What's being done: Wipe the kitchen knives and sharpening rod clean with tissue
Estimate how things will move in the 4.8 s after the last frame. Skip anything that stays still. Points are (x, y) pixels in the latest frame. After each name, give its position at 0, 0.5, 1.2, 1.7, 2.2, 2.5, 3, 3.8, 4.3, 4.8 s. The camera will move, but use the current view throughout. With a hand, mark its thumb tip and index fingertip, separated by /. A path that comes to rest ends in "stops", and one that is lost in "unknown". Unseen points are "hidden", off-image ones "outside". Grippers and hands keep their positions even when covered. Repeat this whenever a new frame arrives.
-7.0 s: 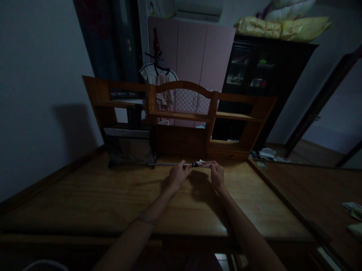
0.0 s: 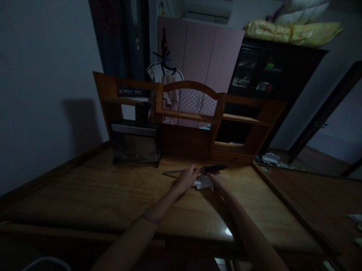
right hand: (204, 172)/(203, 171) (204, 173)/(203, 171) (202, 174)/(201, 172) (199, 178)/(199, 175) stops

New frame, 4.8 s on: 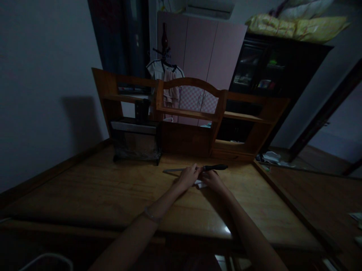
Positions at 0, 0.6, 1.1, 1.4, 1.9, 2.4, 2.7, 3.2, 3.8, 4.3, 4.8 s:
steel sharpening rod with black handle: (195, 169) (195, 169) (196, 169) (196, 169) (196, 169) (195, 165) (193, 160) (188, 161) (189, 164) (187, 163) (181, 162)
white tissue: (201, 184) (201, 184) (201, 184) (201, 184) (200, 184) (200, 183) (200, 184) (201, 181) (209, 160) (204, 163) (201, 162)
left hand: (201, 168)/(199, 172) (202, 169)/(200, 171) (202, 169)/(200, 171) (202, 169)/(199, 171) (201, 169)/(198, 171) (200, 165)/(199, 169) (195, 160)/(196, 165) (197, 161)/(196, 162) (201, 168)/(200, 167) (195, 165)/(195, 164) (192, 162)/(190, 162)
right hand: (200, 176)/(199, 173) (201, 176)/(199, 174) (201, 176)/(199, 174) (202, 176)/(199, 175) (201, 177)/(199, 175) (201, 175)/(198, 175) (201, 175)/(198, 173) (200, 176)/(203, 173) (215, 163)/(211, 158) (203, 169)/(197, 162) (202, 171)/(198, 169)

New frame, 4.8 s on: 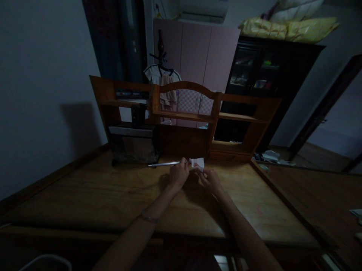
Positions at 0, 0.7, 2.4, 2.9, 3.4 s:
white tissue: (197, 163) (196, 170) (200, 170) (211, 166) (203, 168)
right hand: (198, 172)/(195, 170) (202, 166)/(197, 163) (204, 166)/(200, 163) (213, 165)/(210, 161) (210, 165)/(208, 162)

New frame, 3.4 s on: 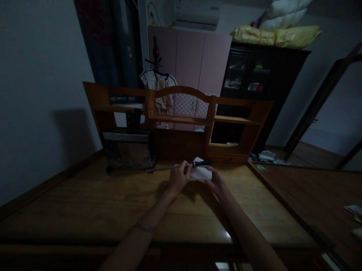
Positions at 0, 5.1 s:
left hand: (192, 166)/(190, 168) (96, 134)/(112, 136)
right hand: (207, 168)/(205, 165) (151, 161)/(159, 141)

